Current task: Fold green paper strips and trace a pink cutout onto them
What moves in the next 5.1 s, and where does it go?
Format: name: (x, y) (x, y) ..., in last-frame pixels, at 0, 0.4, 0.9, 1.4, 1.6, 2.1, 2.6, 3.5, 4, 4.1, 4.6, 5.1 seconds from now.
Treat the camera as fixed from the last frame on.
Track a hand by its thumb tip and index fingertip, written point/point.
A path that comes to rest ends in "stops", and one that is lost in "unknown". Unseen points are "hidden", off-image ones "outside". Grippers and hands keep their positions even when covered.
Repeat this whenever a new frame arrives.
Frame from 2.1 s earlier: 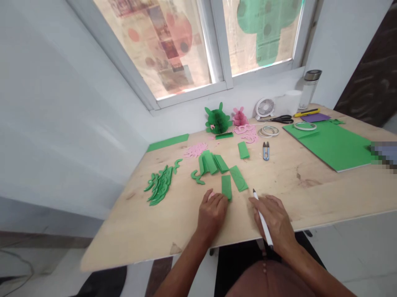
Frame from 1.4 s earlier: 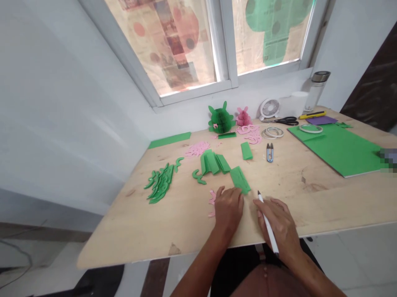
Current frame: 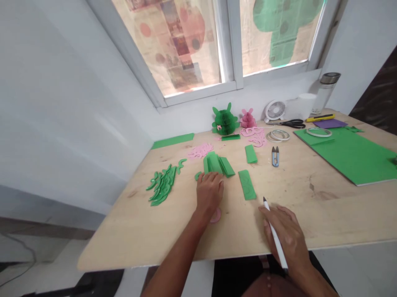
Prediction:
white marker pen: (275, 234) (276, 234) (275, 234) (276, 234) (276, 234) (276, 233) (275, 234) (274, 233) (250, 234) (247, 233) (241, 233) (238, 227)
flat folded green paper strip: hidden hidden hidden hidden hidden hidden hidden (228, 200) (229, 209) (229, 210) (229, 209) (226, 206)
half-open folded green paper strip: hidden hidden (217, 162) (214, 176) (222, 180) (223, 179) (222, 180) (225, 195) (224, 196) (224, 196) (217, 194) (191, 199)
left hand: (221, 182)/(224, 178) (226, 173)/(232, 173) (211, 165)/(211, 162) (209, 187)/(202, 181) (202, 194)/(198, 184) (216, 187)/(216, 180) (208, 184)/(208, 183) (216, 213)/(217, 215) (218, 210)/(218, 203) (219, 210)/(218, 202) (204, 202)/(207, 204) (176, 211)/(179, 211)
right hand: (270, 222)/(260, 211) (268, 222)/(259, 210) (268, 222)/(260, 210) (267, 222)/(260, 211) (268, 223)/(260, 212) (268, 221)/(261, 211) (267, 221)/(260, 211) (265, 221)/(257, 210) (245, 224)/(234, 213) (241, 226)/(230, 214) (236, 225)/(227, 218) (233, 221)/(224, 214)

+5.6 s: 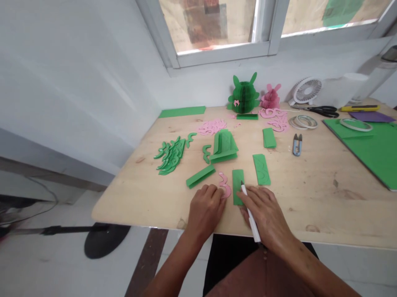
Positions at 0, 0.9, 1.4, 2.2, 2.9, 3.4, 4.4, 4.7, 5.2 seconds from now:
pink 3-shaped paper cutout: (225, 186) (222, 183) (228, 180) (237, 186) (242, 181) (242, 182) (239, 187) stops
left hand: (223, 196)/(223, 199) (221, 193)/(219, 203) (228, 193)/(229, 198) (235, 202)/(238, 201) (238, 205)/(241, 202) (240, 203)/(241, 204) (233, 191)/(241, 185) (233, 193)/(240, 185) (235, 195)/(239, 184)
right hand: (245, 205)/(236, 195) (246, 206)/(236, 195) (246, 206)/(236, 195) (248, 205)/(238, 189) (248, 204)/(237, 188) (246, 205)/(236, 192) (247, 205)/(236, 192) (249, 203)/(240, 189) (250, 202)/(242, 188)

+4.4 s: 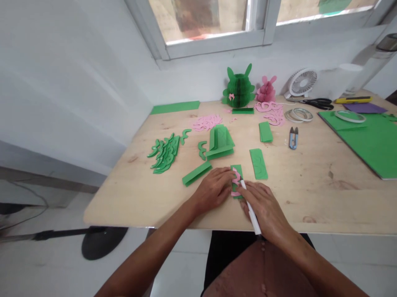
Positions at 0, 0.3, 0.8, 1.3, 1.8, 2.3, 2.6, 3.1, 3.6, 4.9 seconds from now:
white marker pen: (251, 207) (252, 204) (254, 203) (253, 203) (253, 203) (256, 202) (251, 204) (252, 204) (251, 203) (251, 199)
left hand: (230, 187)/(238, 180) (230, 189)/(237, 181) (232, 191)/(236, 180) (234, 201)/(237, 182) (237, 196)/(238, 181) (238, 197)/(239, 181) (238, 196)/(239, 181) (237, 193)/(235, 177) (237, 193)/(235, 178) (233, 186)/(233, 176)
right hand: (244, 200)/(233, 188) (247, 198)/(237, 185) (247, 197)/(240, 184) (247, 197)/(239, 184) (247, 197)/(239, 183) (249, 196)/(241, 183) (245, 198)/(236, 184) (245, 198)/(236, 185) (245, 198)/(236, 185) (243, 192)/(235, 183)

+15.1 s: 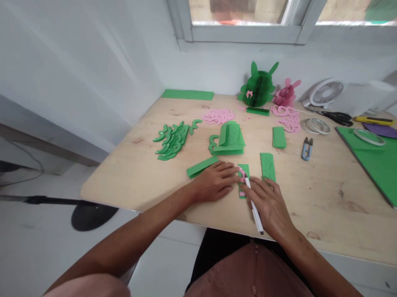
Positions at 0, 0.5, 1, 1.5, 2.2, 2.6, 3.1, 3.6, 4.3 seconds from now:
white marker pen: (254, 205) (254, 204) (253, 203) (253, 203) (253, 203) (253, 202) (253, 202) (254, 202) (277, 196)
left hand: (233, 188)/(244, 181) (233, 188)/(242, 181) (232, 187)/(240, 179) (232, 188)/(241, 179) (232, 189)/(243, 181) (232, 190)/(242, 181) (240, 190)/(243, 181) stops
right hand: (249, 196)/(238, 185) (247, 196)/(238, 183) (247, 196)/(238, 185) (247, 196)/(238, 185) (247, 197)/(238, 185) (247, 196)/(237, 184) (246, 197)/(238, 184) (246, 196)/(237, 183) (261, 186)/(255, 172)

